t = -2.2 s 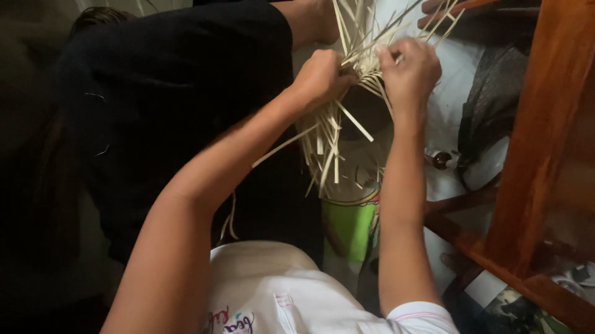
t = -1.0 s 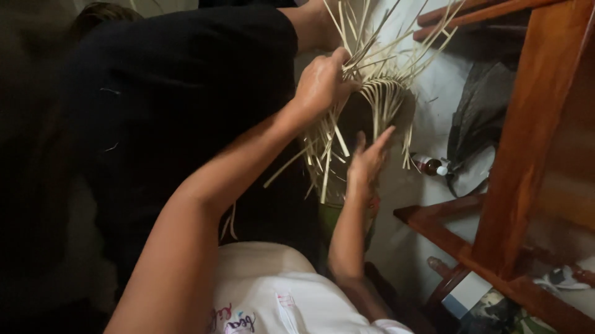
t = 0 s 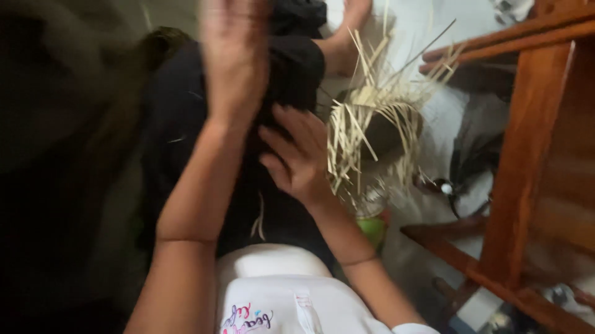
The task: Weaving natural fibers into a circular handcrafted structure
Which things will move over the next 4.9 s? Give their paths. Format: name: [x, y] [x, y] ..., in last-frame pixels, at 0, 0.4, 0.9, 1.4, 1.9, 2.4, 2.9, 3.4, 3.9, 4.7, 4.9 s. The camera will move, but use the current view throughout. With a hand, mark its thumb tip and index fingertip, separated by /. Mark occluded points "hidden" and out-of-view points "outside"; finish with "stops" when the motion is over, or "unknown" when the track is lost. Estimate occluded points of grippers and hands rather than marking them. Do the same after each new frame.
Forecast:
folded bundle of fiber strips: [139, 65] [139, 65] [147, 75] [148, 17] [175, 25] [182, 23] [186, 32] [198, 40] stops
single long fiber strip: hidden hidden hidden outside outside [239, 11] [250, 13] outside [522, 125] [421, 99] [422, 100]
left hand: outside [26, 46]/[28, 34] [168, 110]/[125, 73] [162, 77]/[144, 49] [180, 78]/[165, 48] [176, 73]/[164, 49] [172, 70]/[167, 59] [156, 68]/[134, 28] [470, 128]/[472, 120] [381, 95]/[381, 97] [380, 95]/[383, 100]
right hand: [259, 154]/[262, 130] [219, 25]/[214, 20] [248, 13]/[251, 15] [252, 12]/[251, 11] [259, 7]/outside [251, 10]/[253, 8] outside outside [582, 134]/[576, 128] [496, 212]/[506, 216] [394, 212]/[399, 220]

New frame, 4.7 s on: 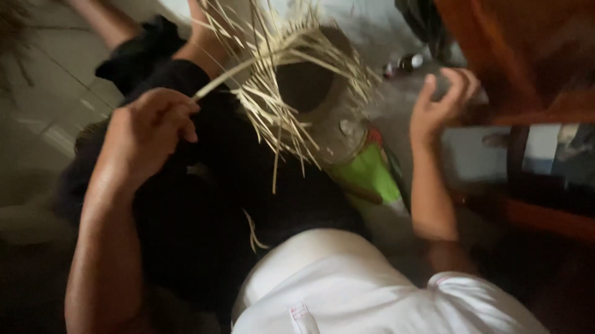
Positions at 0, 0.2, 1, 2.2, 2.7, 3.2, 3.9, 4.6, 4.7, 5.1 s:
single long fiber strip: [228, 74] [227, 75] [213, 129] [223, 115] [140, 106] [194, 134] [237, 121] [131, 116] [284, 66] [150, 146]
flat wooden scraper: [358, 193] [358, 193] [297, 147] [294, 116] [425, 109] [229, 142] [228, 140] [399, 101] [384, 73] [249, 161]
left hand: [183, 112]/[193, 109] [182, 115]/[194, 112] [188, 151]/[190, 146] [150, 123]/[144, 117] outside [179, 139]/[167, 125] [192, 151]/[187, 147] outside outside [54, 145]/[52, 142]
right hand: [431, 75]/[442, 71] [360, 146]/[368, 150] [291, 157]/[297, 153] [312, 92]/[297, 123] [474, 75]/[433, 112] [223, 136]/[216, 128] [220, 122]/[226, 143] [444, 55]/[399, 84] [422, 47]/[379, 58] [233, 155]/[221, 157]

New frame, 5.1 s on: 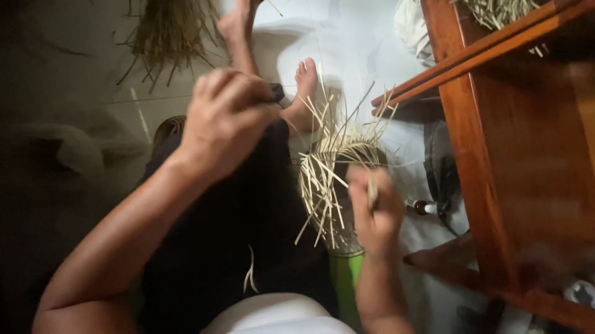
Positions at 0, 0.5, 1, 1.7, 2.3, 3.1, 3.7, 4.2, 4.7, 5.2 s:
partly woven fiber basket: [342, 153] [342, 153] [342, 153] [342, 153] [342, 153] [342, 153] [342, 153] [328, 139] [329, 137] [332, 135]
single long fiber strip: [321, 148] [383, 107] [371, 127] [299, 132] [356, 138] [380, 186] [315, 148] [302, 150] [302, 144] hidden
flat wooden scraper: [372, 193] [366, 157] [316, 152] [498, 200] [339, 252] stops
left hand: [276, 114]/[276, 111] [293, 147]/[298, 126] [301, 160]/[300, 156] [277, 151]/[274, 150] [321, 177]/[322, 170] [294, 191]/[297, 184] [291, 145]/[290, 147] [290, 164]/[292, 159] [295, 148]/[300, 142] [303, 143]/[305, 136]
right hand: [353, 184]/[352, 180] [348, 148]/[341, 145] [309, 158]/[316, 153] [538, 210]/[478, 203] [361, 183]/[358, 165] [446, 176]/[443, 171] [329, 151]/[331, 148] [312, 154]/[317, 155] stops

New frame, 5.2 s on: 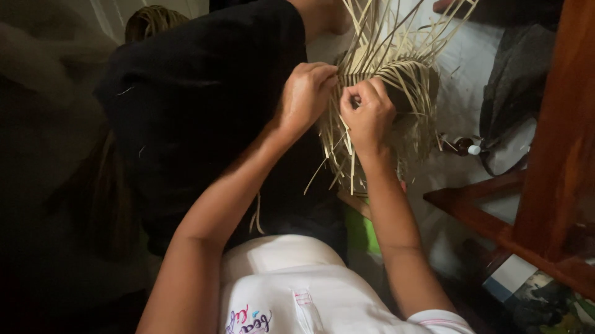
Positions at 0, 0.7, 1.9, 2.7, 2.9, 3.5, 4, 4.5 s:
partly woven fiber basket: [379, 74] [373, 75] [365, 77] [384, 77] [370, 75] [372, 81] stops
left hand: [333, 77]/[337, 68] [273, 33]/[270, 38] [323, 76]/[325, 75] [328, 83]/[325, 80] [339, 81]/[326, 78] [330, 86]/[328, 79] [327, 80]/[332, 76] [330, 81]/[329, 77]
right hand: [347, 91]/[351, 96] [348, 95]/[352, 95] [388, 71]/[386, 81] [376, 79]/[380, 74] [363, 82]/[365, 83] [358, 95]/[358, 100] [352, 84]/[355, 88] [406, 96]/[413, 84]

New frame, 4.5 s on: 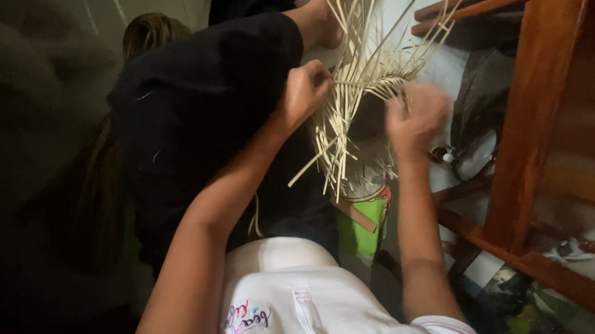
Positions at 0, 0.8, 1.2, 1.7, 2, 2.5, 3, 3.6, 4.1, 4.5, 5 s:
partly woven fiber basket: [367, 82] [396, 88] [390, 89] [393, 95] [393, 96] [391, 98] [394, 100] [402, 104] [407, 106] stops
left hand: [327, 85]/[326, 82] [327, 88]/[330, 85] [329, 84]/[333, 81] [320, 88]/[321, 84] [333, 92]/[333, 85] [331, 91]/[330, 89] [337, 94]/[336, 86] [338, 96]/[339, 89] [347, 97]/[345, 94] [351, 96]/[347, 96] [358, 101]/[359, 98]
right hand: [398, 99]/[404, 88] [342, 82]/[350, 80] [336, 91]/[335, 89] [355, 60]/[354, 64] [337, 82]/[345, 78] [346, 65]/[351, 78] [348, 75]/[340, 84] [353, 79]/[354, 86] [363, 75]/[360, 95] [357, 94]/[361, 99] [359, 86]/[363, 86]

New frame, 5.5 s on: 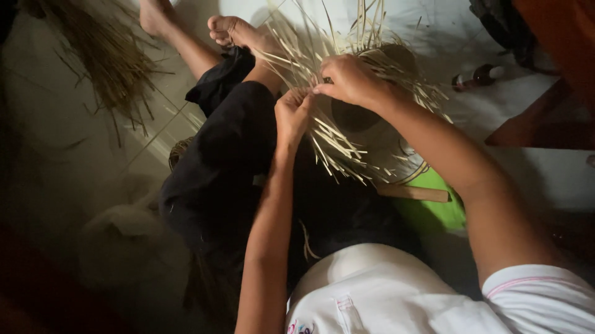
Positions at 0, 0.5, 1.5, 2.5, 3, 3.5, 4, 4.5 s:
partly woven fiber basket: [370, 60] [372, 62] [368, 61] [363, 74] [364, 65] [358, 56] [352, 59] [356, 72]
left hand: [312, 95]/[314, 97] [312, 100]/[314, 91] [322, 98]/[325, 96] [329, 92]/[318, 95] [322, 92]/[320, 97] [322, 89]/[315, 91] [326, 84]/[324, 84] [327, 82]/[319, 88]
right hand: [320, 89]/[331, 86] [318, 77]/[323, 76] [340, 80]/[329, 80] [323, 72]/[328, 70] [335, 82]/[332, 89] [332, 82]/[345, 82] [341, 85]/[350, 85] [345, 106]/[352, 106]

